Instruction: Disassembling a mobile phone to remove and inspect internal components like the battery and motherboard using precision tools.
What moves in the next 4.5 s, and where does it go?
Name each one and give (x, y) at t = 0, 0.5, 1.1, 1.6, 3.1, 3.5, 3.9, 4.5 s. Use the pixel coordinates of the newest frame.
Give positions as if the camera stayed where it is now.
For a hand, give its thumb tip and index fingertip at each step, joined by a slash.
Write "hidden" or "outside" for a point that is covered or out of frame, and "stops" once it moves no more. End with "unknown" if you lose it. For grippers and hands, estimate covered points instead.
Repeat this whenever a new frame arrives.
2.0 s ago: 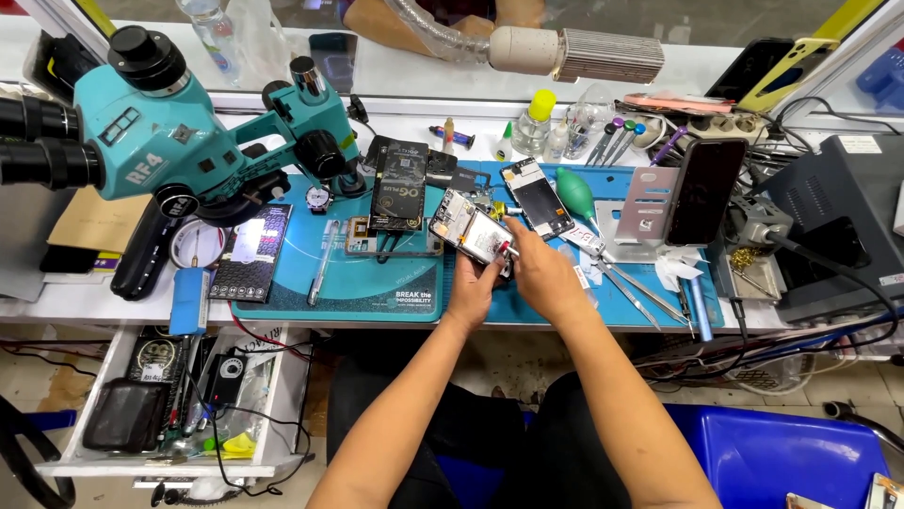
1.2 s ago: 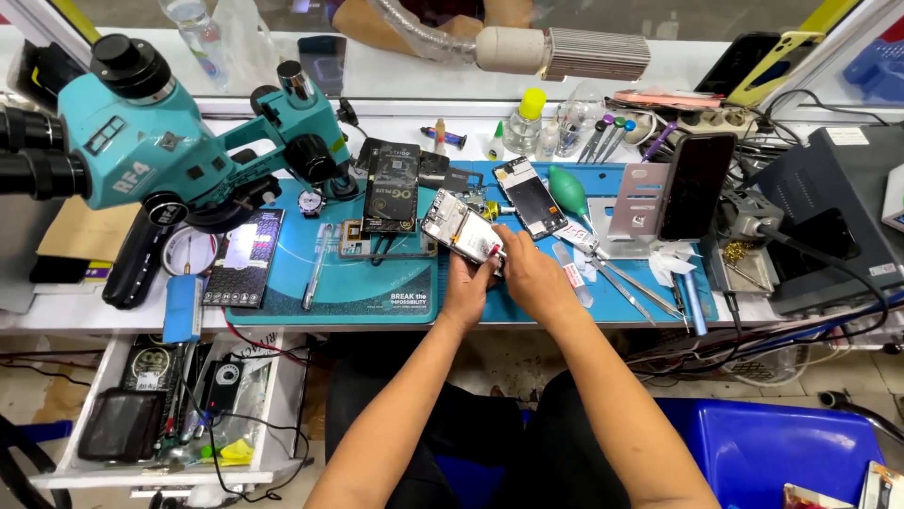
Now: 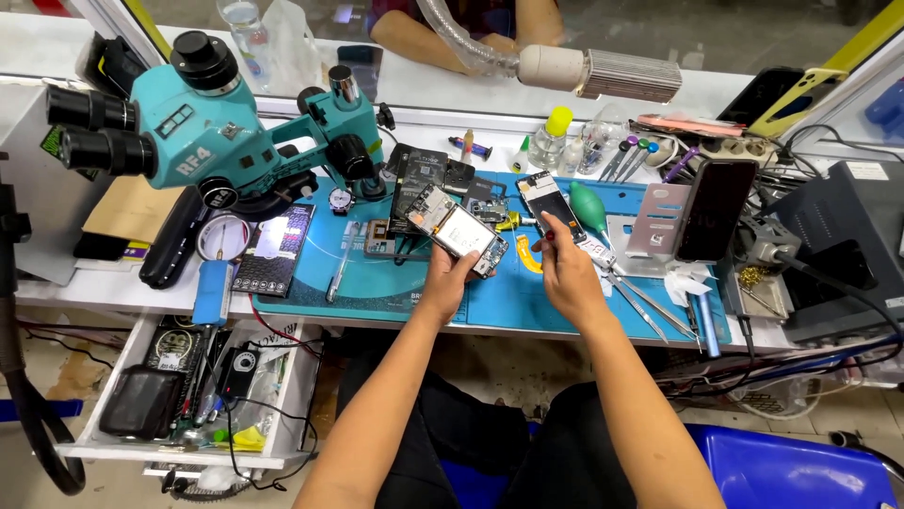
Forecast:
red-capped precision screwdriver: (544, 240) (526, 257) (519, 256) (517, 254) (523, 256) (520, 256) (521, 262) (513, 256)
left hand: (480, 252)/(461, 222) (489, 261)/(464, 228) (495, 266)/(466, 229) (499, 267)/(470, 228) (495, 263)/(473, 233) stops
right hand: (547, 249)/(543, 218) (528, 255)/(529, 251) (521, 251)/(523, 250) (514, 252)/(528, 253) (524, 261)/(534, 254) (524, 253)/(538, 252) (526, 250)/(539, 253) (510, 266)/(524, 222)

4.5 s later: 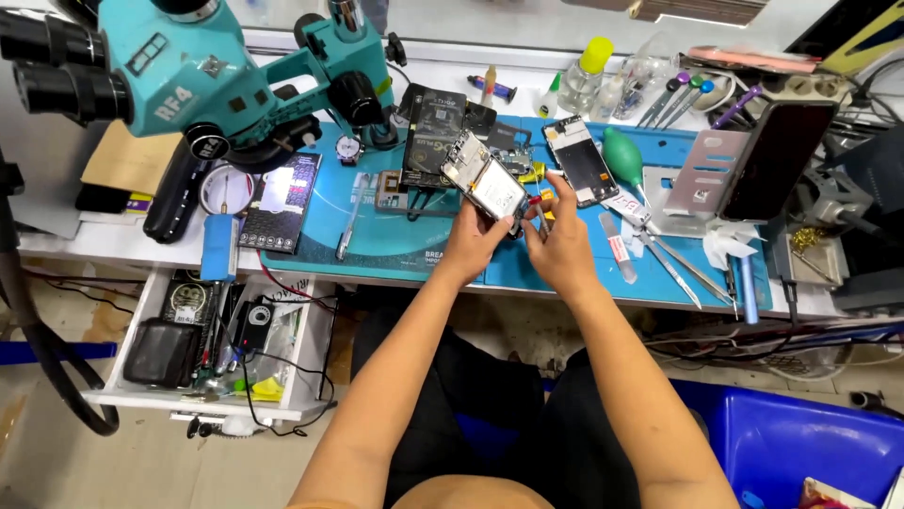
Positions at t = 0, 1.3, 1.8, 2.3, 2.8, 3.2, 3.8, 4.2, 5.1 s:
opened phone chassis with battery: (486, 180) (469, 177) (476, 181) (479, 185) (480, 188) (477, 190) (478, 191) (486, 191) (498, 195)
red-capped precision screwdriver: (538, 212) (585, 210) (590, 224) (624, 242) stops
left hand: (514, 215)/(489, 181) (508, 215)/(483, 175) (508, 212)/(488, 180) (503, 208)/(486, 177) (494, 187)/(496, 170) (482, 186)/(494, 172) (464, 191)/(489, 187) (506, 197)/(501, 176) (516, 205)/(519, 189)
right hand: (533, 221)/(552, 172) (579, 226)/(589, 182) (582, 227)/(577, 199) (525, 227)/(513, 217) (512, 244)/(495, 239) (505, 243)/(495, 246) (564, 219)/(569, 212) (562, 238)/(557, 224) (558, 233)/(562, 207)

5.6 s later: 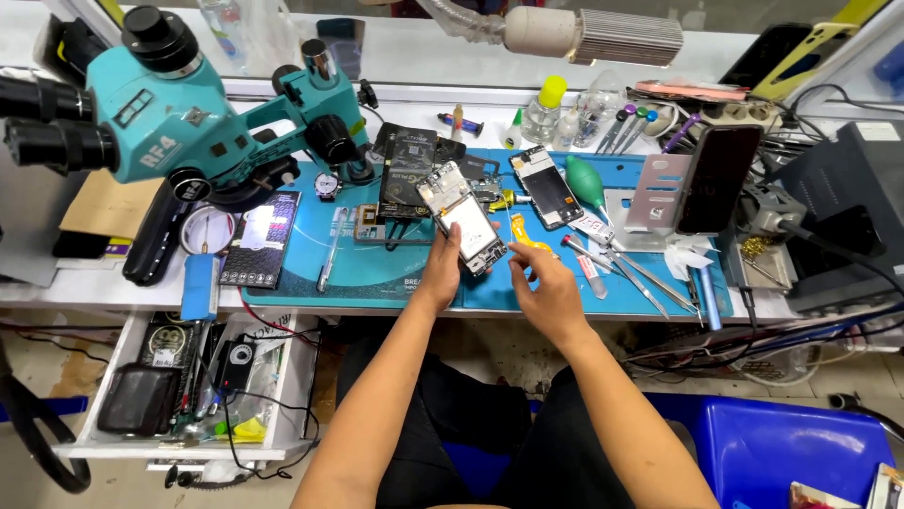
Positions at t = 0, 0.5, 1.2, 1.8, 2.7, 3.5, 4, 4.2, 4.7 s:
opened phone chassis with battery: (462, 216) (461, 218) (455, 225) (492, 239) stops
red-capped precision screwdriver: (592, 257) (592, 257) (592, 257) (592, 257) (558, 295) (622, 275) (608, 294) stops
flat metal pry blade with red label: (590, 270) (586, 267) (569, 268) (590, 281) (577, 304) (636, 282) (628, 277) stops
left hand: (496, 229)/(501, 216) (492, 230)/(496, 214) (458, 226)/(458, 211) (490, 242)/(487, 222) (478, 240)/(483, 227) (481, 237)/(488, 226) stops
right hand: (515, 265)/(511, 248) (595, 288)/(596, 278) (605, 272)/(604, 254) (603, 284)/(611, 272) (583, 299)/(568, 282) (639, 278)/(651, 255) (627, 280)/(641, 255) (621, 276)/(637, 254) (607, 257)/(598, 274)

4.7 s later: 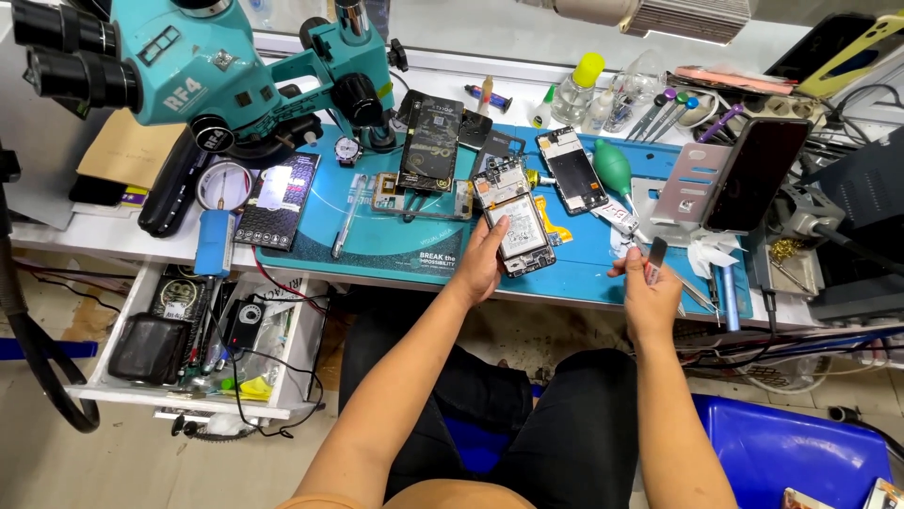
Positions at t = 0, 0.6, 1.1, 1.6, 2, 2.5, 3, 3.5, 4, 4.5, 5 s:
flat metal pry blade with red label: (654, 262) (602, 235) (584, 229) (555, 245) (574, 238) (565, 257) (571, 250) (566, 257) (613, 256) (620, 263) (619, 270)
left hand: (504, 216)/(510, 204) (510, 216)/(510, 202) (508, 216)/(508, 200) (506, 217)/(504, 196) (502, 215)/(501, 199) (537, 247)/(503, 208) (541, 253)/(507, 211) (533, 252)/(501, 208) (529, 249)/(501, 203) (532, 250)/(505, 200) (524, 244)/(510, 198)
right hand: (628, 247)/(617, 263) (579, 226)/(578, 218) (561, 219)/(569, 211) (544, 228)/(545, 230) (550, 227)/(560, 228) (544, 236)/(552, 242) (548, 237)/(559, 238) (536, 243)/(547, 242) (584, 247)/(599, 239) (631, 264)/(634, 261) (511, 367)/(533, 384)

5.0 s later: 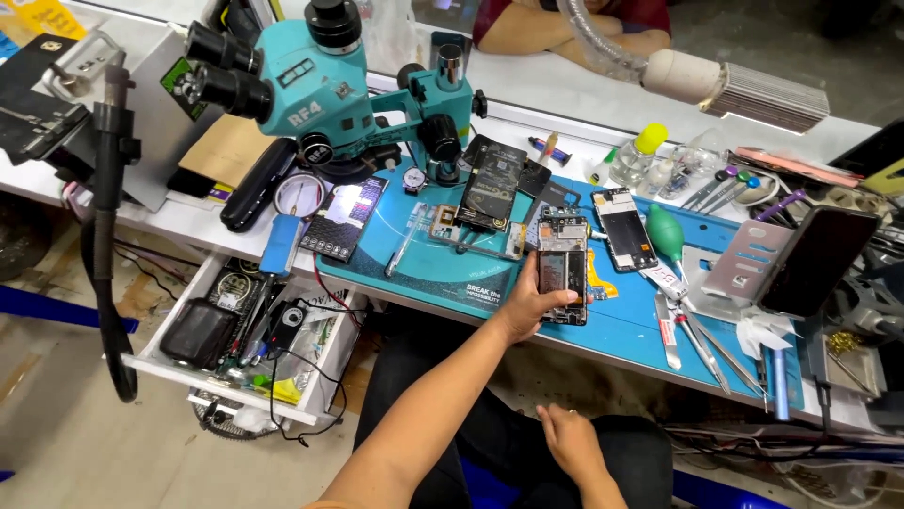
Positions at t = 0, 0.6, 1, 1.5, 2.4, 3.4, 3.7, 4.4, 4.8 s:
right hand: (536, 415)/(556, 437) (534, 398)/(543, 415) (519, 405)/(530, 425) (524, 405)/(534, 424) unknown

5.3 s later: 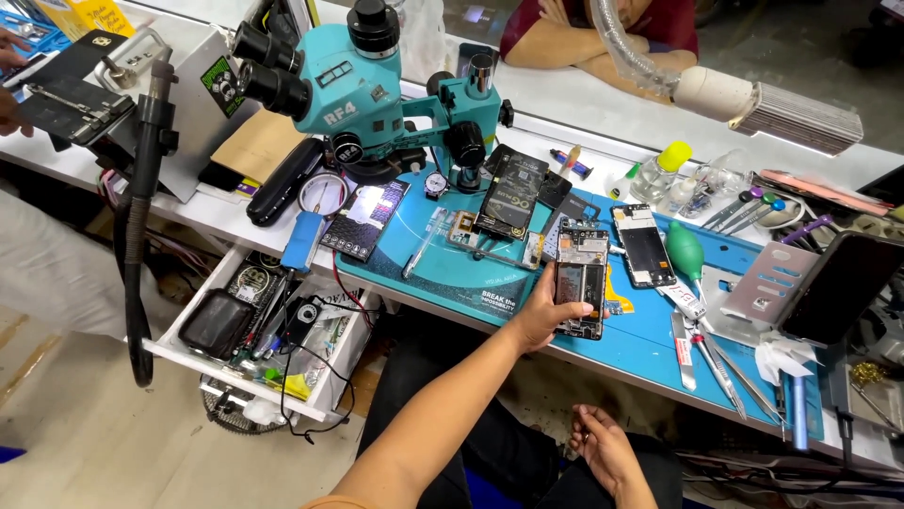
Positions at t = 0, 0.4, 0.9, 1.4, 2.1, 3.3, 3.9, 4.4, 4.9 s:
left hand: (591, 304)/(585, 262) (588, 305)/(582, 260) (588, 305)/(579, 262) (586, 304)/(578, 261) (589, 303)/(581, 259) (603, 314)/(585, 268) (599, 319)/(583, 269) (586, 309)/(581, 265) (590, 306)/(559, 261)
right hand: (583, 406)/(574, 410) (583, 406)/(574, 409) (583, 407)/(574, 410) (580, 407)/(571, 410) (559, 419)/(553, 411) unknown

